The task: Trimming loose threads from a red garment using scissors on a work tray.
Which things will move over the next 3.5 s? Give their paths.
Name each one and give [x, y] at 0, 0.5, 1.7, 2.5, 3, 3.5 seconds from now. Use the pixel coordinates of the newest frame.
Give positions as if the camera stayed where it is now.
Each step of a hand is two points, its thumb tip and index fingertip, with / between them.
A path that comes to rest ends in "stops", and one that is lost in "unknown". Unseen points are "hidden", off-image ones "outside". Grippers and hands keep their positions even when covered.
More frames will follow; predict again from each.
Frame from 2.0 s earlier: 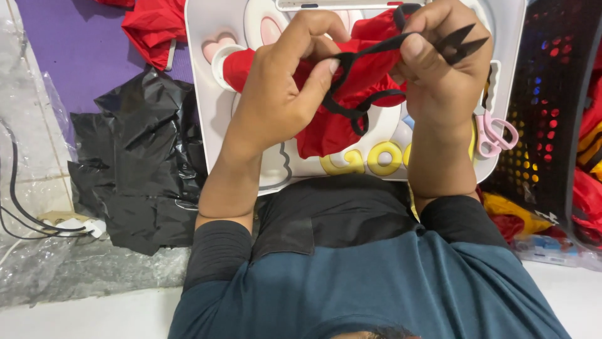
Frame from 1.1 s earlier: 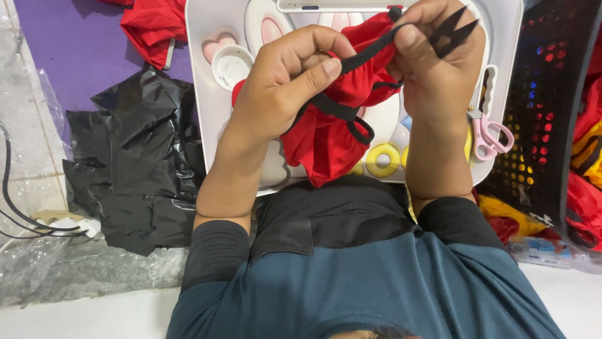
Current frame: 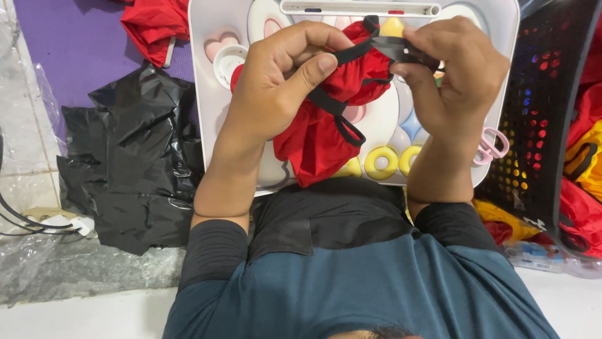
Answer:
red garment with black trim: [323, 111] [320, 112] [320, 112] [324, 111] [330, 73] [332, 94]
black thread snips: [406, 52] [392, 60] [387, 60] [391, 61] [407, 76] [457, 65]
left hand: [335, 58]/[349, 51] [337, 60]/[350, 54] [337, 62]/[352, 54] [341, 63]/[352, 48] [368, 99]/[379, 76] [363, 250]/[342, 265]
right hand: [392, 61]/[411, 35] [383, 64]/[401, 47] [376, 68]/[397, 45] [375, 65]/[394, 47] [376, 76]/[389, 73] [411, 60]/[431, 54]

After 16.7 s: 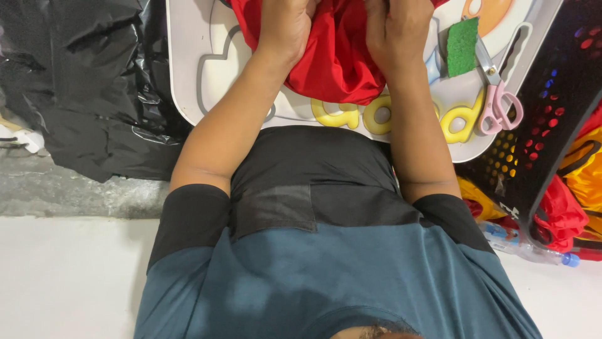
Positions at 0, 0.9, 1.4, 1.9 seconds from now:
red garment with black trim: [335, 49] [334, 48] [336, 46] [339, 27]
left hand: [244, 23]/[247, 21] outside unknown
right hand: outside/[387, 5] outside outside outside

